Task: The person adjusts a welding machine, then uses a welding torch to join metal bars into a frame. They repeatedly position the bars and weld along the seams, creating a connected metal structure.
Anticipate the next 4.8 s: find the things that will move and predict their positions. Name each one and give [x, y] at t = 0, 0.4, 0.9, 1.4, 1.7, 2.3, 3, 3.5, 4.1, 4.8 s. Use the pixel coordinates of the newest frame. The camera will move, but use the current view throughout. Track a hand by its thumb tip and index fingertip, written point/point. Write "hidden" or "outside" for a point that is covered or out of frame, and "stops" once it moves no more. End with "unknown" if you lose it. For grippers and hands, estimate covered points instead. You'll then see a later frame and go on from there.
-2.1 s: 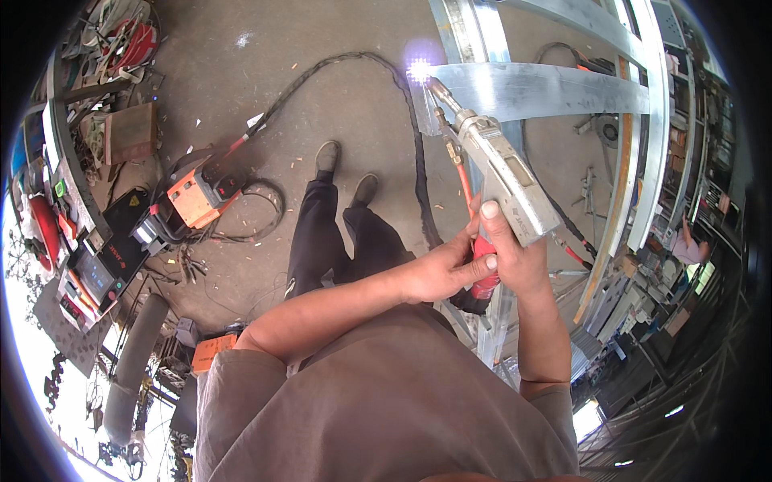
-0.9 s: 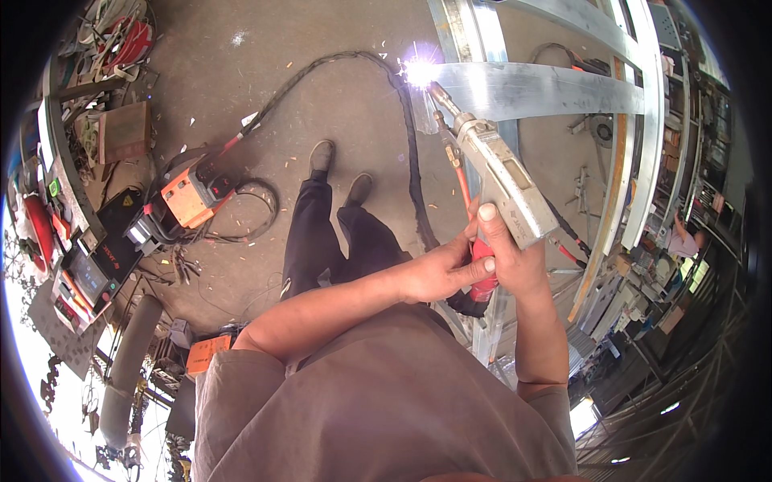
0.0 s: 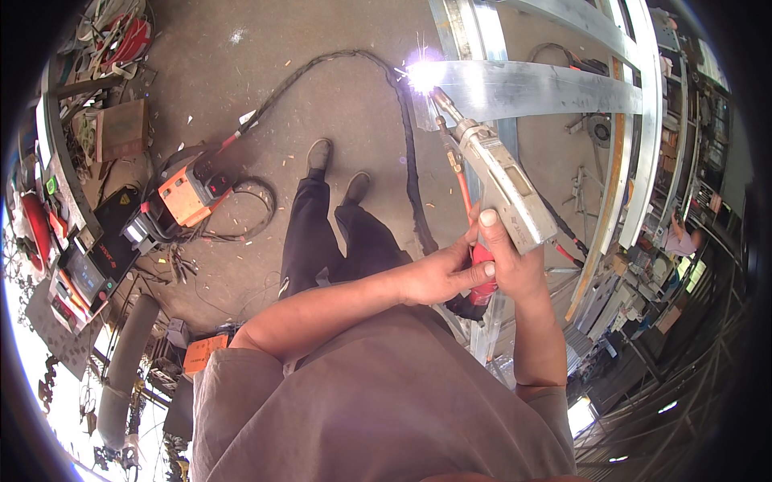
silver handheld welding torch: [501, 182] [501, 186] [500, 192] [499, 196] [500, 201] [501, 206] [502, 211] [499, 216] [499, 222] [500, 232]
left hand: [492, 267]/[487, 222] [493, 272]/[485, 223] [492, 277]/[484, 230] [492, 283]/[485, 230] [492, 285]/[480, 229] [492, 290]/[483, 235] [490, 293]/[484, 246] [489, 296]/[484, 255] [488, 301]/[483, 265] [487, 312]/[488, 266]
right hand: [487, 213]/[481, 211] [481, 221]/[482, 198] [486, 222]/[480, 220] [486, 227]/[480, 222] [486, 230]/[480, 227] [486, 235]/[480, 233] [481, 247]/[481, 229] [481, 251]/[480, 236] [482, 255]/[481, 240] [480, 267]/[478, 253]

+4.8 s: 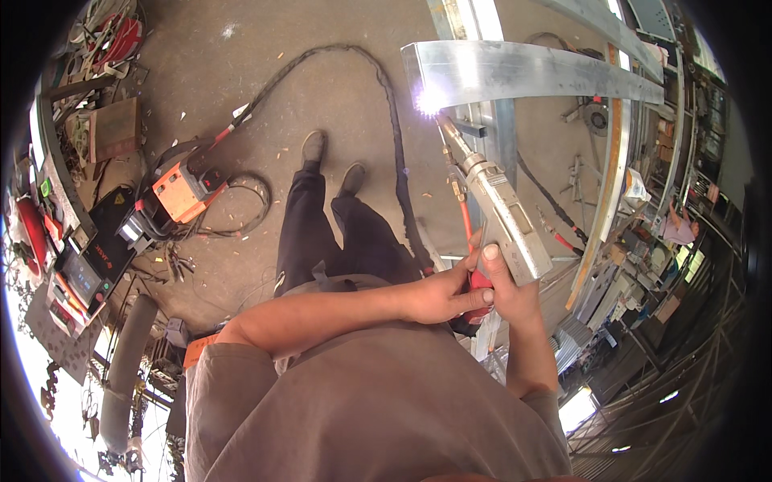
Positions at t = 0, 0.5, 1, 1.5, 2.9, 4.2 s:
silver handheld welding torch: [502, 214] [498, 210] [498, 213] [497, 210] [496, 214] [580, 280]
curved galvanized metal bar: [531, 70] [531, 70] [531, 70] [531, 70] [531, 70] [595, 85]
left hand: [492, 297]/[490, 251] [487, 293]/[484, 247] [487, 292]/[488, 262] [486, 289]/[485, 269] [485, 293]/[485, 277] [512, 108]/[505, 57]
right hand: [483, 250]/[480, 236] [477, 245]/[480, 225] [477, 247]/[478, 229] [476, 244]/[481, 217] [480, 244]/[480, 231] [563, 298]/[559, 280]

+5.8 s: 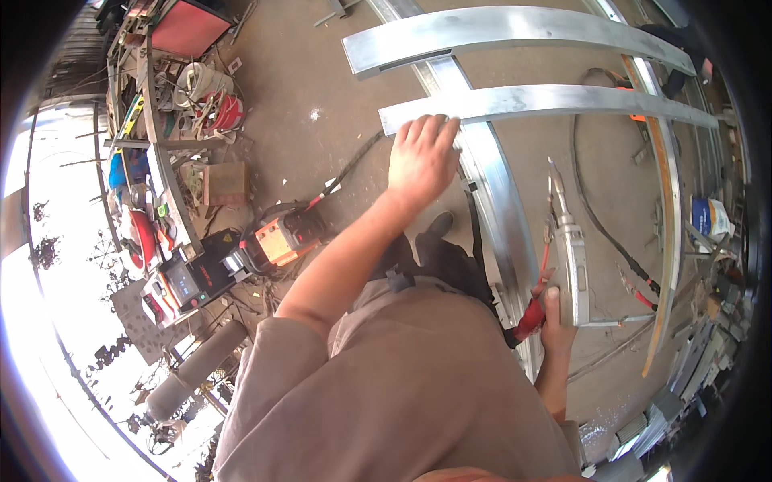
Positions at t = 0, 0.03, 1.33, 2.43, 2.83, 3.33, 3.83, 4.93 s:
silver handheld welding torch: [571, 259] [567, 257] [437, 195] [427, 191] [415, 194] [412, 193] [424, 205] [411, 198]
left hand: [456, 152]/[455, 119] [455, 165]/[454, 137] [382, 143]/[378, 132] [388, 153]/[383, 137] stops
right hand: [553, 289]/[551, 274] [548, 286]/[546, 270] [412, 224]/[445, 187] [398, 216]/[432, 190] [386, 217]/[428, 181] [382, 216]/[424, 181] [389, 229]/[435, 202] [381, 222]/[424, 189]

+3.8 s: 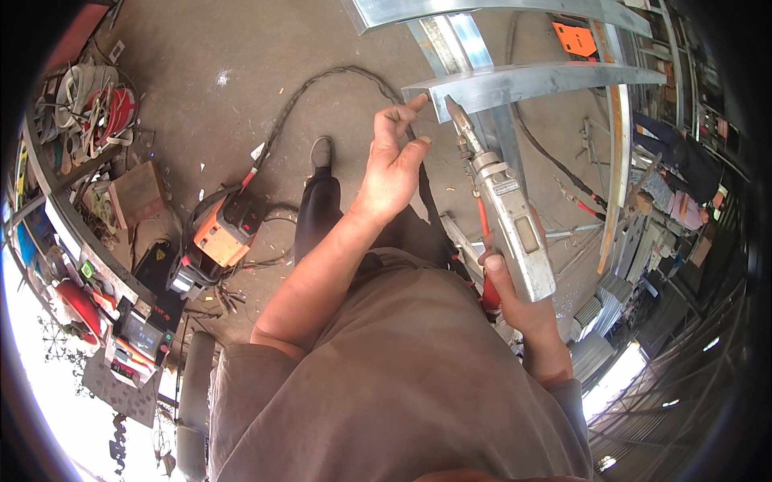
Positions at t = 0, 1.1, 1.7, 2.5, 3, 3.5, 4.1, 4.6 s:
silver handheld welding torch: [510, 221] [500, 216] [499, 215] [499, 216] [498, 222] [498, 226] [498, 232] [501, 236]
right hand: [489, 258]/[507, 209] [478, 252]/[503, 200] [474, 250]/[498, 199] [474, 251]/[499, 201] [475, 254]/[497, 205] [475, 260]/[497, 212] [475, 265]/[498, 214] [477, 268]/[502, 216]

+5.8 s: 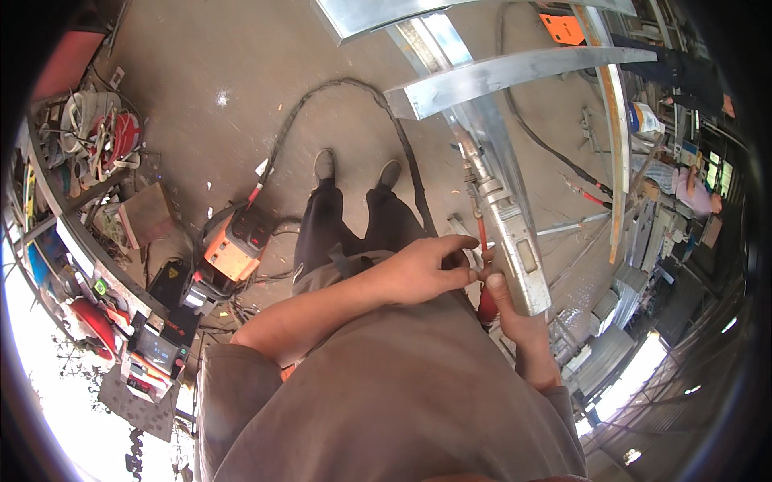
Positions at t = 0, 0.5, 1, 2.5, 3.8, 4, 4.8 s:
silver handheld welding torch: [509, 239] [569, 235] [585, 213] [481, 187] [478, 192] stops
curved galvanized metal bar: [523, 66] [557, 61] [566, 81] [516, 98] stops
left hand: [473, 275]/[474, 245] [483, 88]/[472, 59] [472, 113]/[486, 86] [483, 230]/[472, 214] [478, 235]/[476, 221] [476, 237]/[477, 222] [475, 239]/[476, 228]
right hand: [489, 275]/[502, 238] [554, 260]/[548, 246] [575, 238]/[569, 224] [478, 217]/[473, 200] [470, 223]/[469, 209] stops

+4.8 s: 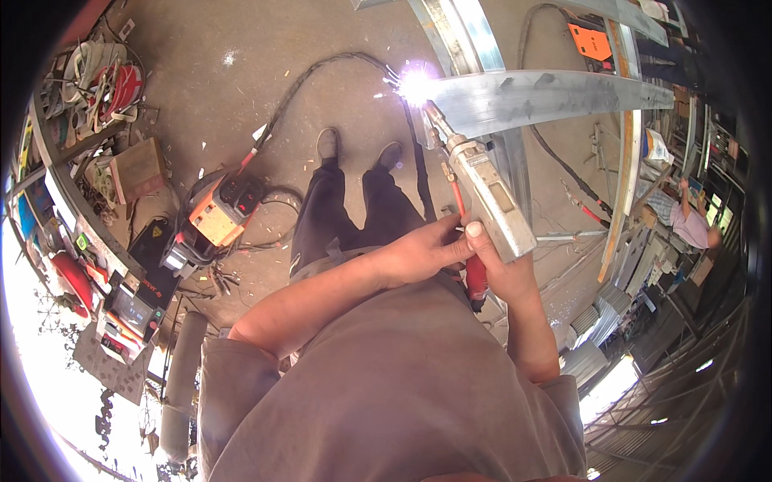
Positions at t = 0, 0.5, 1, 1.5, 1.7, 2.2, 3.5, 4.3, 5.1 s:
silver handheld welding torch: [486, 193] [487, 198] [488, 204] [488, 208] [488, 210] [488, 216] [489, 227] [489, 234] [488, 241]
left hand: [477, 237]/[477, 225] [478, 242]/[476, 230] [478, 248]/[477, 237] [476, 251]/[480, 242] [477, 253]/[478, 241] [480, 258]/[477, 245] [481, 269]/[470, 255] [481, 276]/[471, 260] [479, 281]/[469, 265]
right hand: [472, 225]/[474, 209] [470, 234]/[481, 197] [472, 239]/[481, 205] [471, 244]/[480, 211] [473, 242]/[476, 226] [473, 249]/[479, 223] [475, 257]/[475, 245] [475, 264]/[474, 253] [474, 269]/[475, 258]

